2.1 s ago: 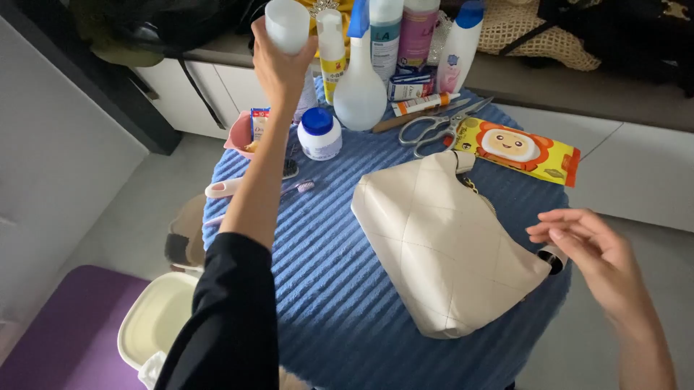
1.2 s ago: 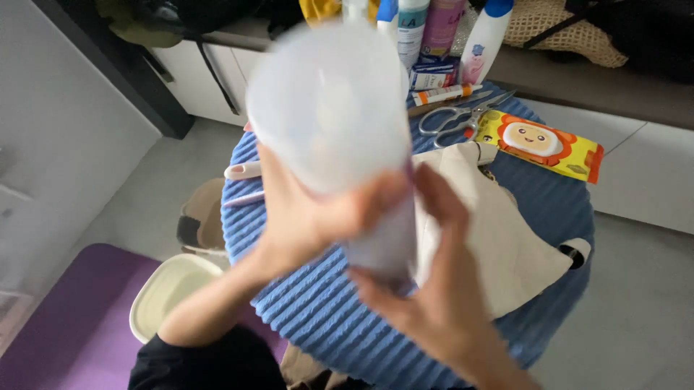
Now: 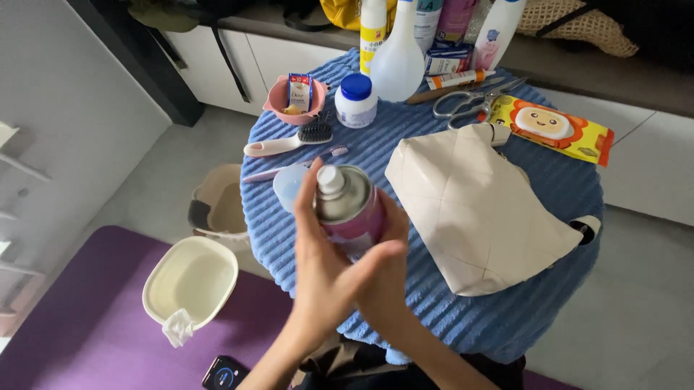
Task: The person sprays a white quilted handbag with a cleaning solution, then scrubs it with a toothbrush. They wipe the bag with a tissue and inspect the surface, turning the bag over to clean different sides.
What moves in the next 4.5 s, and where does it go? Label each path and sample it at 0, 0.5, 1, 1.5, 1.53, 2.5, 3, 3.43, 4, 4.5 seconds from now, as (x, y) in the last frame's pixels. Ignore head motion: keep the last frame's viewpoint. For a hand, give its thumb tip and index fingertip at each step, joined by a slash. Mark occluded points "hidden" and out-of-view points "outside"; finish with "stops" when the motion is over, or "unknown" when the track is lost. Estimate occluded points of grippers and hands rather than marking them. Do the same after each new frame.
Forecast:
pink aerosol spray can: (351, 220) (337, 261) (362, 248) (394, 204) (395, 204) (419, 194) (448, 211) (441, 211) (441, 186) (477, 186)
white quilted handbag: (475, 211) (475, 211) (484, 188) (499, 165) (500, 164) (502, 165) (501, 162) (502, 160) (545, 128) (536, 130)
left hand: (399, 251)/(315, 167) (347, 225)/(331, 161) (392, 226)/(374, 157) (426, 177)/(415, 125) (427, 177)/(415, 125) (444, 193)/(448, 136) (466, 220)/(478, 165) (461, 221)/(466, 161) (466, 185)/(462, 124) (502, 194)/(506, 132)
right hand: (352, 233)/(377, 199) (449, 316)/(444, 304) (552, 220)/(549, 221) (588, 187)/(581, 189) (589, 188)/(581, 190) (592, 189)/(585, 189) (594, 187)/(585, 188) (601, 180)/(591, 187) (665, 159)/(650, 165) (643, 154)/(629, 161)

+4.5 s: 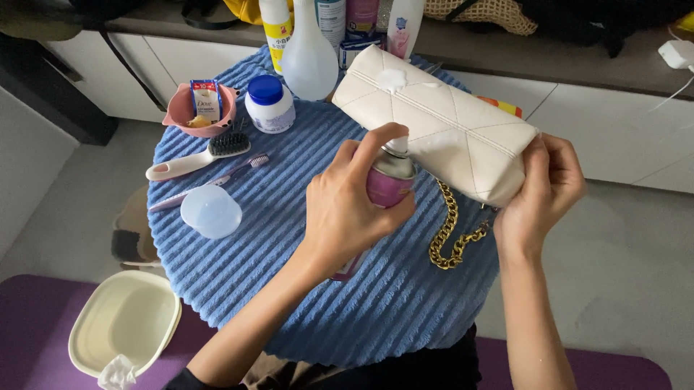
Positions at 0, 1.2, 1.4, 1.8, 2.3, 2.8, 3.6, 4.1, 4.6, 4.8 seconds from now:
pink aerosol spray can: (382, 193) (211, 30) (221, 35) (236, 41) stops
translucent plastic cap: (210, 211) (210, 211) (210, 211) (210, 211) (210, 211) outside outside stops
white quilted handbag: (436, 125) (419, 148) (411, 163) (408, 168) (408, 176) stops
purple toothbrush: (215, 183) (215, 183) (215, 183) (215, 183) (215, 183) (215, 183) (203, 184) (218, 184) (338, 176) (344, 179)
left hand: (408, 197)/(402, 133) outside unknown
right hand: (532, 139)/(522, 147) (515, 168)/(507, 175) (501, 184)/(496, 187) (496, 190)/(493, 191) (492, 196)/(490, 197) (494, 196)/(494, 194) (492, 199)/(487, 200) (492, 203)/(485, 203) stops

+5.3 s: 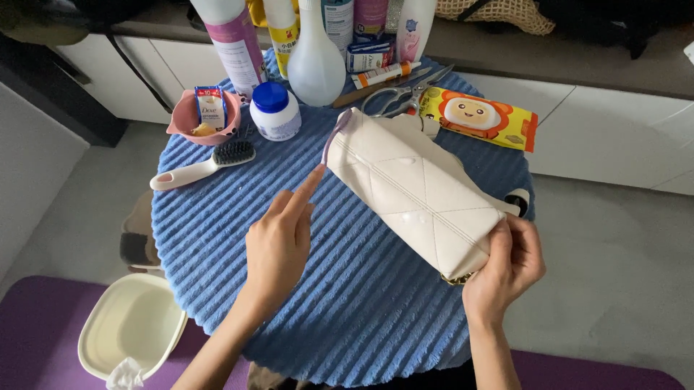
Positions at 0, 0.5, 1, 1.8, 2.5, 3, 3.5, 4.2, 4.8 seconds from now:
white quilted handbag: (415, 192) (417, 190) (416, 192) (413, 192) (416, 186) (421, 185) (418, 186) (420, 182) (425, 175)
purple toothbrush: (322, 165) (346, 177) (355, 192) (333, 201) (332, 205) (322, 192) (360, 186) (400, 260) (391, 259)
left hand: (311, 210)/(322, 171) (311, 208)/(329, 177) (325, 222)/(333, 190) (310, 241)/(329, 210) (316, 247)/(315, 208) (313, 233)/(317, 197) (330, 216)/(345, 182) (358, 281)/(380, 258) (360, 290)/(370, 252)
right hand: (501, 223)/(494, 225) (502, 223)/(496, 226) (502, 224)/(494, 225) (499, 223)/(493, 224) (507, 221)/(499, 225) (514, 220)/(503, 228) (508, 220)/(499, 222) (513, 218)/(504, 220) (521, 216)/(512, 223)

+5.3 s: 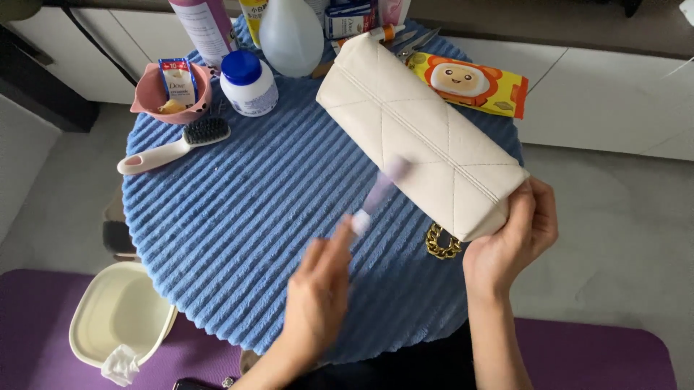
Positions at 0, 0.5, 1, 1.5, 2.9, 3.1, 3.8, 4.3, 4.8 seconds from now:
white quilted handbag: (421, 136) (429, 130) (418, 138) (410, 148) (418, 146) (417, 150) (406, 160) (408, 155) (406, 162)
purple toothbrush: (361, 221) (407, 254) (382, 202) (398, 222) (325, 174) (351, 186) (412, 237) (357, 200) (330, 167)
left hand: (345, 265)/(356, 229) (362, 276)/(383, 240) (349, 243)/(365, 205) (352, 246)/(378, 217) (298, 212)/(315, 179) (306, 210)/(325, 180) (350, 251)/(385, 215) (315, 237)/(348, 203) (317, 215)/(326, 175)
right hand: (521, 185)/(508, 200) (527, 185)/(515, 196) (522, 185)/(507, 192) (511, 194)/(501, 194) (521, 192)/(508, 198) (519, 194)/(506, 198) (506, 198)/(497, 203) (509, 198)/(498, 203) (503, 202)/(494, 201)

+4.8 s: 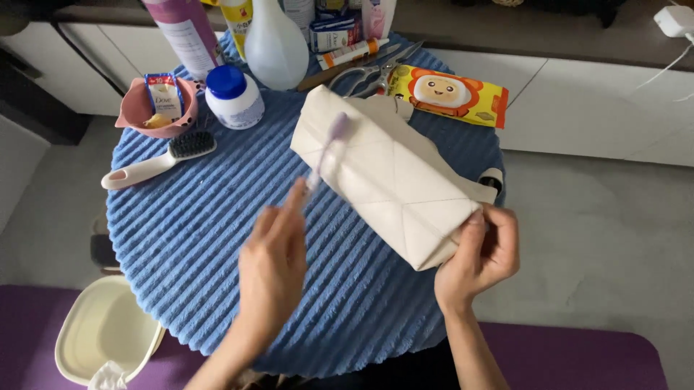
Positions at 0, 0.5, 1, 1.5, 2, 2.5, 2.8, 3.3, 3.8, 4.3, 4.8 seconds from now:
white quilted handbag: (387, 175) (385, 176) (398, 168) (414, 149) (430, 134) (454, 123) (468, 120) (482, 117) (482, 116) (481, 118) (469, 123)
purple toothbrush: (312, 181) (401, 254) (358, 247) (352, 225) (334, 184) (333, 160) (361, 197) (361, 174) (363, 179) (346, 144) (340, 156)
left hand: (300, 229)/(308, 189) (347, 281)/(377, 241) (323, 273)/(337, 236) (304, 260)/(333, 229) (312, 216)/(326, 185) (327, 202)/(326, 158) (341, 223)/(357, 192) (344, 192)/(365, 165) (342, 200)/(366, 177) (335, 179)/(346, 143) (328, 195)/(344, 165)
right hand: (481, 215)/(473, 213) (477, 213)/(471, 212) (497, 209)/(488, 213) (511, 201)/(500, 215) (525, 192)/(510, 203) (539, 188)/(529, 207) (549, 184)/(541, 168) (565, 182)/(558, 165) (565, 182)/(559, 163) (562, 184)/(556, 166) (550, 187)/(541, 167)

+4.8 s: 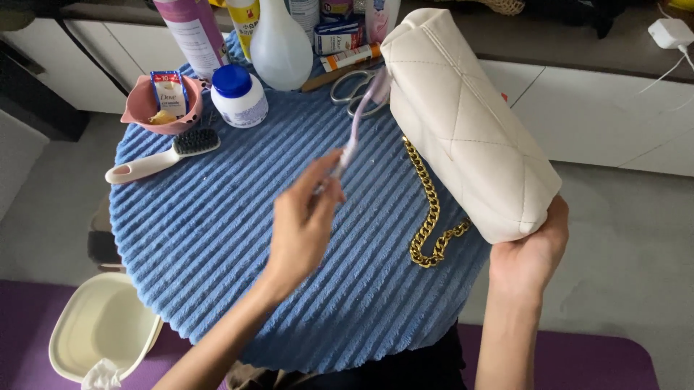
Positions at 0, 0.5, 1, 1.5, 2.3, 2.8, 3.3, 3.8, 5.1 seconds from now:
white quilted handbag: (472, 126) (453, 131) (453, 126) (388, 177) (389, 191) (412, 168) (420, 164) (425, 161) (379, 167)
purple toothbrush: (347, 155) (376, 163) (404, 215) (389, 252) (372, 234) (298, 224) (321, 218) (331, 174) (358, 221)
left hand: (335, 192)/(351, 164) (346, 200)/(366, 175) (353, 228)/(376, 210) (348, 268)/(368, 232) (327, 257)/(352, 221) (288, 260)/(289, 223) (306, 258)/(309, 219) (314, 217)/(322, 178) (331, 259)/(345, 223)
right hand: (550, 189)/(541, 170) (537, 195)/(529, 182) (543, 183)/(528, 168) (473, 197)/(465, 199) (475, 217)/(467, 219) (505, 207)/(493, 218) (514, 208)/(499, 217) (518, 206)/(499, 219) (452, 202)/(445, 207)

